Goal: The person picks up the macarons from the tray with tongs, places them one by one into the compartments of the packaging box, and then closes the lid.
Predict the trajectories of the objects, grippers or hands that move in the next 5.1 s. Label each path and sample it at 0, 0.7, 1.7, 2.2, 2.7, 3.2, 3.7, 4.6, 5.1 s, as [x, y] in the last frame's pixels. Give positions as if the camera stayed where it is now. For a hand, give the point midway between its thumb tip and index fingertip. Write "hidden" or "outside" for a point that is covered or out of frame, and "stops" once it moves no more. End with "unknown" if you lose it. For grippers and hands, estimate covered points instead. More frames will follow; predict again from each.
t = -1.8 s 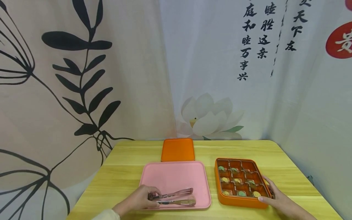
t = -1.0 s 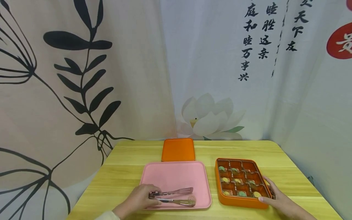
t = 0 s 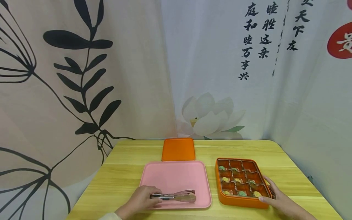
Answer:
metal tongs: [173, 196] [173, 192] [195, 171] [214, 162] [229, 159] [235, 160] [230, 158] [201, 147] [173, 143]
pink macaron: [191, 196] [191, 189] [212, 169] [231, 160] [246, 156] [251, 159] [248, 170] stops
left hand: [160, 198] [161, 193] [183, 175] [202, 166] [216, 162] [222, 165] [218, 160] [191, 153] [166, 147]

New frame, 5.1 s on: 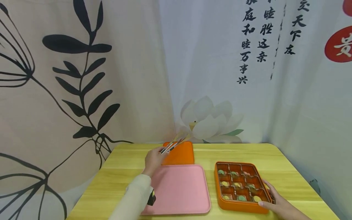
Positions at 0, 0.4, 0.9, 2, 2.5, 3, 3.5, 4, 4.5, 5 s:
metal tongs: [172, 146] [139, 149] [117, 161] [113, 174] stops
left hand: [165, 150] [133, 154] [112, 168] [109, 179] [108, 177] [115, 165] [130, 154] [143, 149] [150, 150] [156, 154]
right hand: [258, 187] [258, 187] [258, 186] [258, 187] [258, 188] [258, 187] [255, 170] [225, 145] [204, 142] [194, 151]

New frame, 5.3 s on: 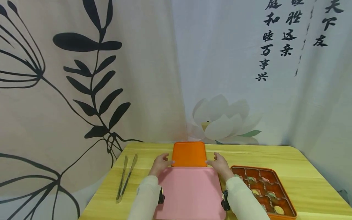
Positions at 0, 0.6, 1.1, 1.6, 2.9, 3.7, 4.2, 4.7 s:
orange box lid: [189, 154] [189, 154] [189, 154] [189, 154] [192, 154] [202, 154] [208, 159] [208, 163]
left hand: [168, 158] [169, 160] [169, 161] [169, 160] [172, 156] [180, 157] [184, 156] [185, 160]
right hand: [207, 156] [205, 159] [204, 160] [203, 160] [206, 158] [219, 154] [224, 157] [226, 158]

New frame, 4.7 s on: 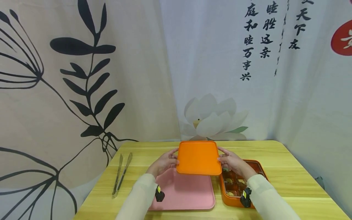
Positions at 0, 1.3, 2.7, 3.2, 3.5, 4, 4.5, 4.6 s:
orange box lid: [199, 158] [203, 159] [201, 153] [201, 151] [200, 149] stops
left hand: [177, 155] [179, 154] [178, 149] [178, 147] stops
right hand: [214, 152] [217, 152] [216, 148] [216, 146] stops

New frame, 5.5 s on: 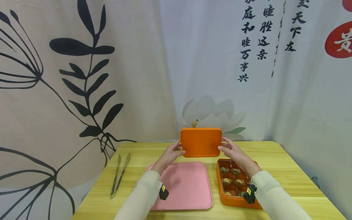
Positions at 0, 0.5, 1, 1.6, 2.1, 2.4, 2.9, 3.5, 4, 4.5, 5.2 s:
orange box lid: [201, 142] [204, 145] [207, 147] [208, 147] [210, 147] [213, 147] [224, 149] [233, 159] [241, 167] [245, 173] [245, 177]
left hand: [180, 145] [185, 145] [186, 146] [186, 147] [188, 146] [191, 145] [200, 149] [211, 158] [218, 168] [221, 175] [222, 181]
right hand: [216, 142] [220, 142] [223, 145] [224, 147] [226, 146] [230, 147] [240, 153] [253, 166] [262, 177] [266, 184] [264, 187]

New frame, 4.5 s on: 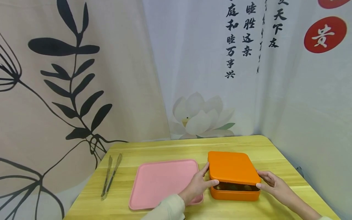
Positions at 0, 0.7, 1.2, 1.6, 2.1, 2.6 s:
left hand: [210, 171] [212, 177] [210, 177] [209, 176] [207, 165] [208, 163]
right hand: [253, 177] [251, 180] [251, 180] [250, 182] [248, 168] unknown

